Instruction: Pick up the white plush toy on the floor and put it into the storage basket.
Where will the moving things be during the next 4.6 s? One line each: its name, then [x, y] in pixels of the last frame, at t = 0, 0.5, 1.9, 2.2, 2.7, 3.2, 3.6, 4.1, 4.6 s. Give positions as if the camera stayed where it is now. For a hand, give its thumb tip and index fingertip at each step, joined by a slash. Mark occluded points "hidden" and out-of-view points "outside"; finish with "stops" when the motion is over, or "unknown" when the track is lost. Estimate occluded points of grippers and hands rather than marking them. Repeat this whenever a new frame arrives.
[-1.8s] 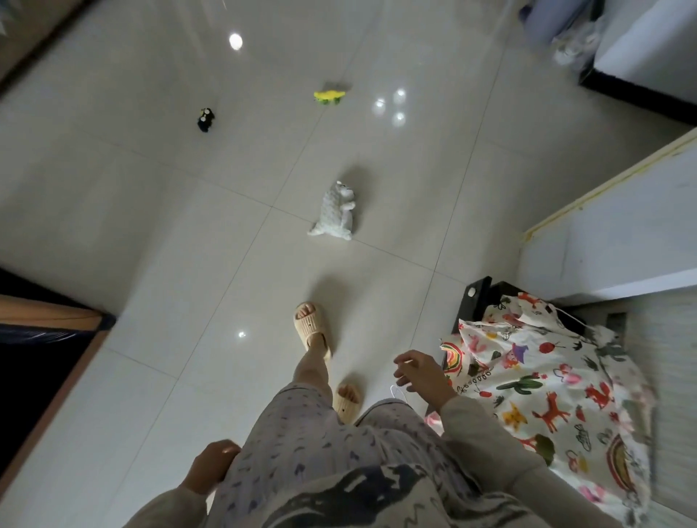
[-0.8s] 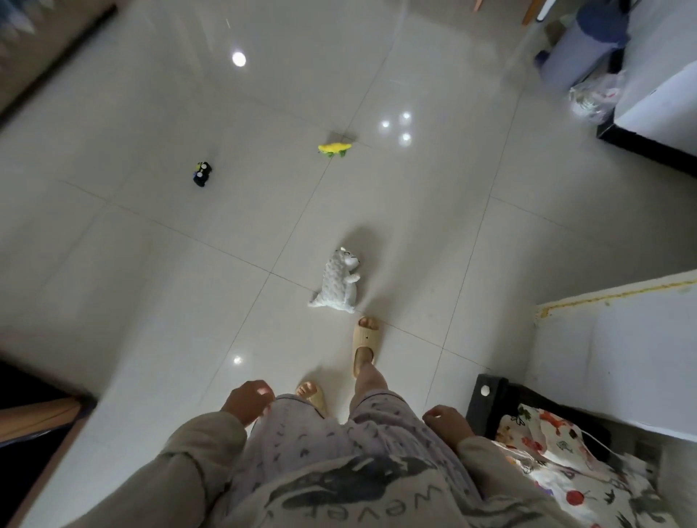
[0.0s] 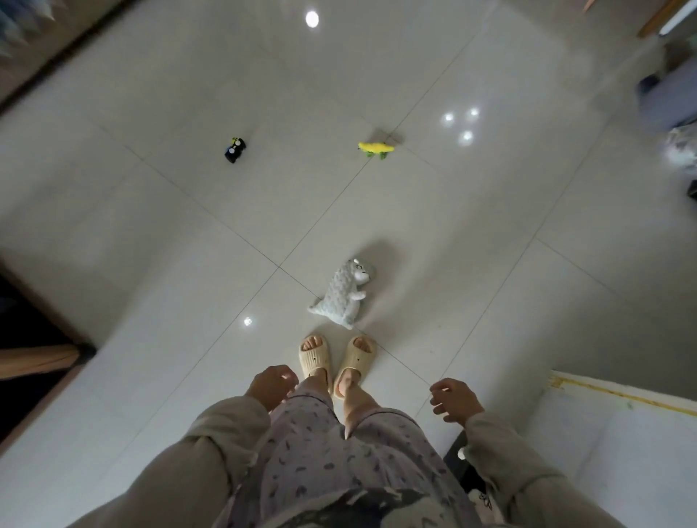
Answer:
white plush toy: [343, 294] [343, 294] [342, 293] [353, 275] [298, 256] [272, 140] [254, 26] outside outside
left hand: [289, 383]/[297, 388] [301, 326]/[306, 332] [294, 281]/[298, 287] [291, 256]/[304, 264] [223, 261]/[240, 266] [197, 144]/[204, 148] [188, 11]/[187, 12] outside outside
right hand: [439, 396]/[431, 397] [401, 326]/[397, 326] [383, 280]/[387, 284] [416, 271]/[417, 278] [362, 235]/[361, 239] [340, 128]/[339, 130] [323, 36]/[321, 36] outside outside

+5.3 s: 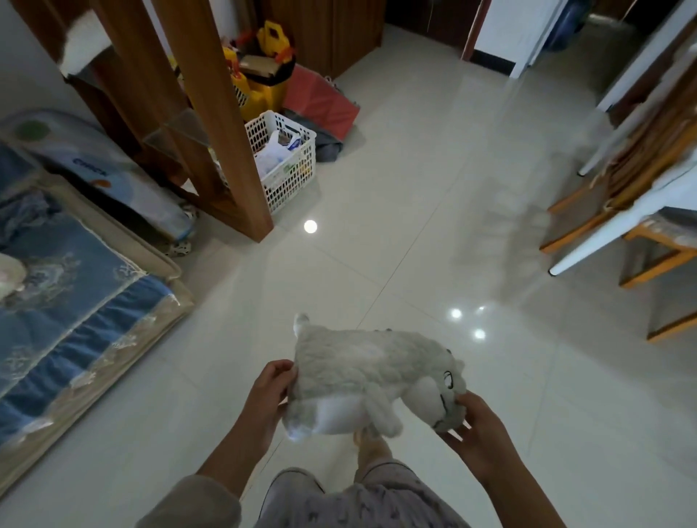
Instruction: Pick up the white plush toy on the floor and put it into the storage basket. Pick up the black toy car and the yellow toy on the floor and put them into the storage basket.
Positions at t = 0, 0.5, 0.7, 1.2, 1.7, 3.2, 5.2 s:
white plush toy: [370, 379] [382, 228] [376, 194] [372, 106] [353, 74] [260, 136] [258, 161]
left hand: [295, 371]/[300, 372] [319, 247]/[326, 244] [320, 211]/[325, 210] [327, 118]/[331, 116] [317, 95]/[321, 95] [244, 154]/[249, 154] [308, 109]/[308, 103]
right hand: [452, 398]/[446, 393] [445, 234]/[441, 232] [433, 203]/[431, 201] [421, 125]/[418, 123] [390, 79]/[388, 78] [283, 131]/[282, 131] [309, 68]/[309, 66]

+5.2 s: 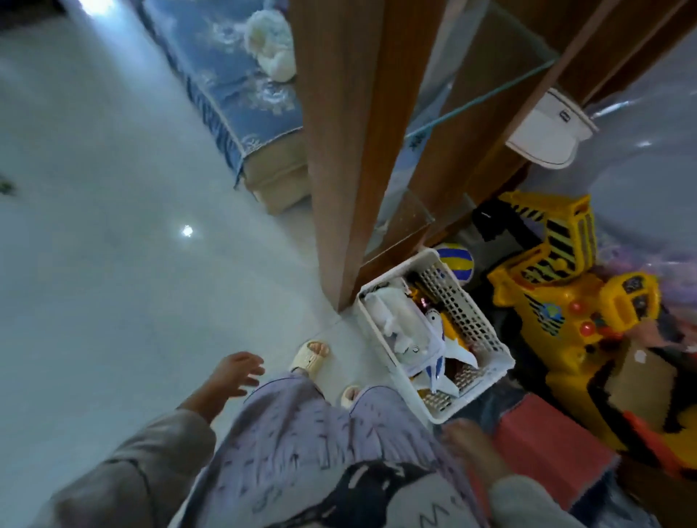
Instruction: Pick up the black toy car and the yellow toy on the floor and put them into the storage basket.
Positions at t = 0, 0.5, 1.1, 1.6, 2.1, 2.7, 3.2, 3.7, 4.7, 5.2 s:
right hand: [447, 436]/[444, 436] [355, 359]/[349, 362] [242, 344]/[242, 352] [128, 275]/[139, 284] outside outside outside outside outside outside

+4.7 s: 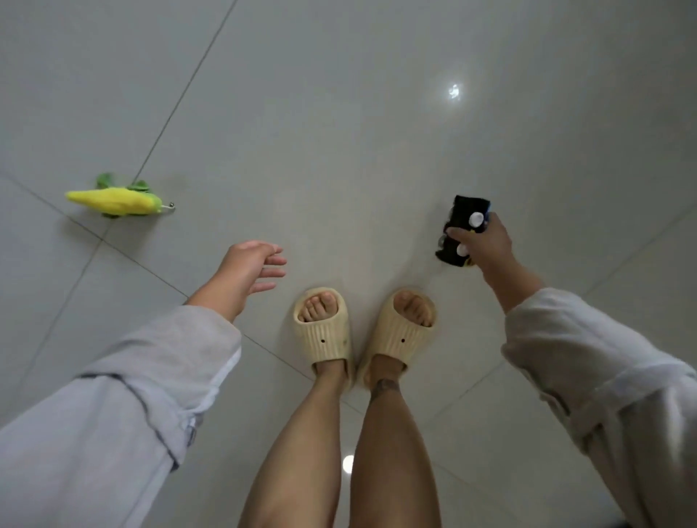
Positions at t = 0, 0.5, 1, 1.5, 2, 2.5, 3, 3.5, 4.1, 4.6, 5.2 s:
black toy car: [463, 230] outside hidden hidden hidden [25, 20] [117, 126] hidden hidden hidden hidden
right hand: [447, 234]/[465, 224] outside unknown

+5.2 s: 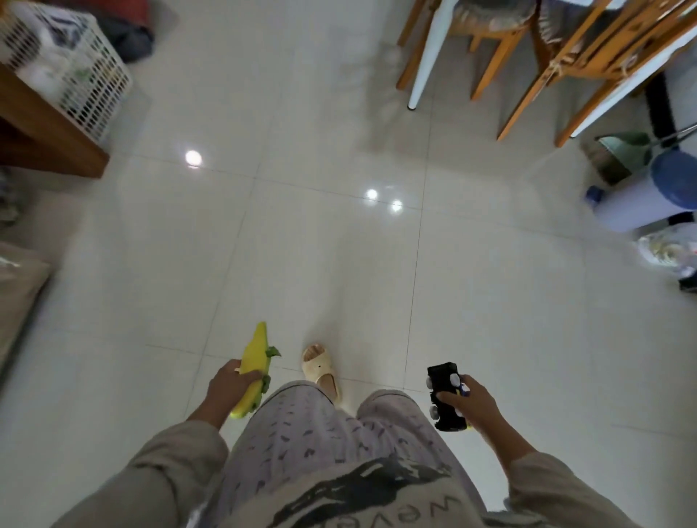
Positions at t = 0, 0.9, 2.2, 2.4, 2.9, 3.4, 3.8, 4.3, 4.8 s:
black toy car: [446, 396] [386, 130] outside outside outside outside outside [47, 2] [65, 47]
yellow and green toy: [253, 368] [254, 227] [138, 43] [122, 18] outside outside outside [23, 31] [56, 61]
left hand: [266, 371]/[249, 369] [260, 223]/[247, 235] [142, 34]/[142, 55] outside/[131, 40] outside/[22, 4] outside outside [26, 29]/[23, 42] [55, 62]/[51, 69]
right hand: [439, 401]/[444, 389] [380, 132]/[381, 128] outside outside outside outside outside [42, 4]/[46, 5] [63, 47]/[64, 46]

